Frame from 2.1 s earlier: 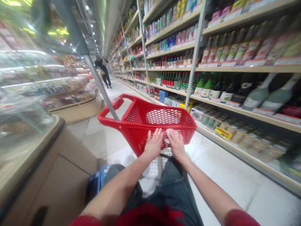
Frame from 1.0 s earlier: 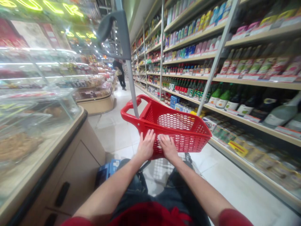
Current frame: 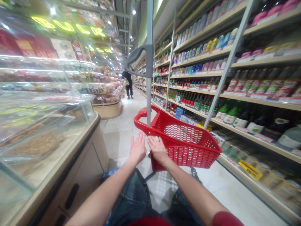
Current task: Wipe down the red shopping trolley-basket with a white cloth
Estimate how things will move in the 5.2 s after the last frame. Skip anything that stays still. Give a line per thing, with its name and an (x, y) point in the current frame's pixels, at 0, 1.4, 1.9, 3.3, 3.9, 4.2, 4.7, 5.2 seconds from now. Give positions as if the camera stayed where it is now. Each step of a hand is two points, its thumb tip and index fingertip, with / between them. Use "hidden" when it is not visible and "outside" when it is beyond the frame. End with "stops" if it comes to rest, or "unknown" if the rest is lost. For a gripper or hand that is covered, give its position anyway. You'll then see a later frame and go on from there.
red shopping trolley: (179, 142) (176, 143) (172, 143) (163, 141) (157, 138) (156, 140) (155, 139) (157, 138)
white cloth: (151, 139) (159, 134) (158, 81) (163, 136) (162, 136) (177, 136) (180, 134) (179, 132)
left hand: (143, 148)/(145, 135) (152, 134)/(149, 131) (151, 136)/(151, 131) (159, 137)/(160, 128) (163, 141)/(161, 132) (168, 143)/(159, 130) (162, 142)/(157, 127) (157, 140)/(154, 126)
right hand: (151, 146)/(146, 140) (163, 139)/(159, 129) (161, 95)/(155, 85) (165, 143)/(162, 133) (164, 140)/(161, 132) (179, 139)/(174, 134) (182, 138)/(178, 130) (178, 138)/(174, 129)

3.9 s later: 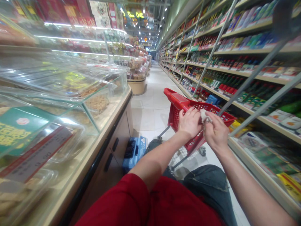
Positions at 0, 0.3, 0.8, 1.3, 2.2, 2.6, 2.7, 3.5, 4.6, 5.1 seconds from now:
red shopping trolley: (197, 118) (193, 121) (192, 119) (195, 118) (197, 121) (188, 120) (187, 121) (190, 118) (204, 118) (205, 118)
white cloth: (205, 117) (221, 122) (229, 120) (228, 118) (219, 110) (217, 117) (216, 117) (199, 109) (184, 104) (185, 104)
left hand: (203, 123)/(202, 113) (209, 125)/(199, 111) (201, 124)/(198, 108) (194, 121)/(193, 106) (206, 124)/(206, 108) (215, 119)/(220, 113) (212, 116)/(216, 112) (197, 113)/(200, 106) (180, 107)/(183, 101) (182, 107)/(185, 101)
right hand: (208, 122)/(204, 113) (224, 126)/(218, 119) (230, 125)/(226, 116) (225, 124)/(222, 113) (215, 112)/(218, 103) (243, 117)/(239, 102) (235, 118)/(232, 106) (215, 120)/(223, 108) (225, 125)/(231, 113) (225, 125)/(230, 113)

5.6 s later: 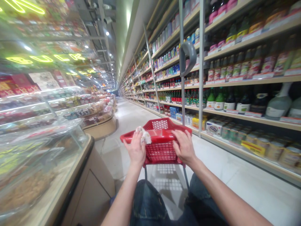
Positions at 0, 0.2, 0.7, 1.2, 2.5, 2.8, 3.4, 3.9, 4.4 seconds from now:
white cloth: (144, 135) (151, 134) (150, 134) (154, 132) (179, 128) (162, 130) (156, 133) (151, 135) (155, 132)
left hand: (143, 140)/(144, 133) (149, 138)/(150, 131) (148, 139)/(148, 131) (152, 146)/(146, 132) (150, 146)/(144, 135) (154, 148)/(149, 135) (150, 148)/(144, 136) (148, 150)/(145, 138) (151, 148)/(147, 137)
right hand: (175, 141)/(171, 132) (174, 141)/(170, 132) (174, 141)/(172, 130) (151, 141)/(148, 134) (178, 133)/(175, 126) (161, 138)/(157, 131) (156, 140)/(151, 133) (149, 143)/(145, 136) (152, 140)/(150, 131)

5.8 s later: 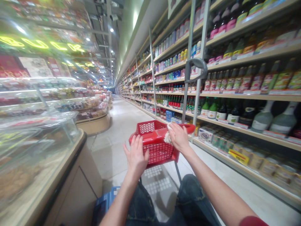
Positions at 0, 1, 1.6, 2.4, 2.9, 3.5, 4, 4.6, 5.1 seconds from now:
white cloth: (169, 135) (151, 135) (148, 139) (150, 139) (145, 139) (143, 138) (151, 136) (150, 138) (171, 128)
left hand: (145, 149)/(143, 137) (152, 146)/(149, 132) (146, 138)/(147, 133) (146, 140)/(146, 133) (141, 140)/(142, 134) (139, 140)/(140, 133) (152, 137)/(153, 130) (147, 148)/(142, 135) (141, 142)/(140, 135)
right hand: (169, 130)/(167, 125) (150, 134)/(149, 128) (161, 136)/(160, 128) (162, 139)/(161, 131) (162, 139)/(161, 132) (162, 140)/(160, 132) (160, 142)/(159, 133) (148, 139)/(145, 133) (165, 136)/(165, 129)

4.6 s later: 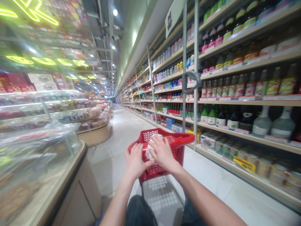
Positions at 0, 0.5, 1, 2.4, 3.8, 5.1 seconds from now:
red shopping trolley: (160, 153) (156, 154) (152, 156) (148, 152) stops
white cloth: (151, 148) (172, 137) (179, 142) (161, 150) (163, 145) (179, 139)
left hand: (149, 159)/(144, 145) (143, 152)/(141, 145) (138, 153)/(137, 147) (163, 162)/(160, 146) (167, 161)/(162, 150) (168, 170)/(164, 158)
right hand: (150, 150)/(147, 143) (167, 145)/(166, 138) (179, 135)/(176, 136) (161, 148)/(159, 147) (164, 142)/(163, 139) (182, 145)/(177, 138)

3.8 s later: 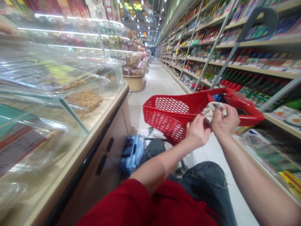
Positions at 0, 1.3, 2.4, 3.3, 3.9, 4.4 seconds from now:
white cloth: (213, 111) (242, 114) (215, 123) (190, 127) (175, 124) (163, 116)
left hand: (209, 129)/(207, 116) (202, 136)/(202, 125) (184, 139)/(186, 127) (172, 136)/(174, 125) (163, 133)/(164, 122) (151, 130)/(151, 119)
right hand: (219, 108)/(218, 105) (243, 122)/(240, 112) (219, 130)/(215, 121) (186, 134)/(180, 129) (172, 130)/(168, 126) (157, 123)/(154, 119)

